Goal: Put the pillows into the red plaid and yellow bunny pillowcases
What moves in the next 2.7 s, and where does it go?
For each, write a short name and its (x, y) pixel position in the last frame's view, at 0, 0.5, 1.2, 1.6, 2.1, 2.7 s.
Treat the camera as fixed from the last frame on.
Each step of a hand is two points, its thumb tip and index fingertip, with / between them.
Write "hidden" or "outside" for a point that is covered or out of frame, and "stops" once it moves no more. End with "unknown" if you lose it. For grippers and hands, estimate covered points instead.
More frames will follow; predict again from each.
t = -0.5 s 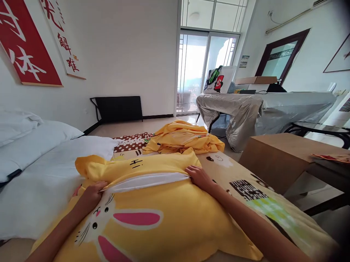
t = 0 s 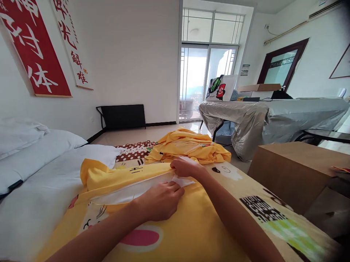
yellow bunny pillowcase: (150, 215) (158, 199) (157, 195) (158, 194) stops
white pillow insert: (131, 192) (143, 191) (139, 200) stops
left hand: (179, 201)/(180, 200) (184, 190)/(184, 191) (194, 178)/(199, 182) (197, 184)/(199, 182) (196, 185)/(195, 186) (191, 178)/(194, 174)
right hand: (180, 170)/(179, 174) (197, 162)/(192, 160) (200, 168)/(194, 160) (194, 166)/(191, 162) (203, 167)/(197, 163) (195, 167)/(192, 162)

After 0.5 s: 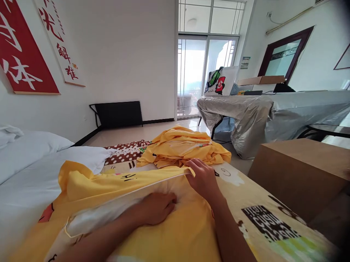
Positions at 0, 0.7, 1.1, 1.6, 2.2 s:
yellow bunny pillowcase: (139, 222) (140, 214) (143, 211) stops
white pillow insert: (123, 209) (118, 219) stops
left hand: (175, 206)/(176, 206) (188, 189)/(194, 192) (192, 195)/(194, 191) (191, 196)/(190, 196) (185, 186)/(188, 182)
right hand: (191, 170)/(185, 167) (195, 176)/(188, 166) (189, 174)/(185, 169) (199, 175)/(192, 168) (190, 174)/(186, 168)

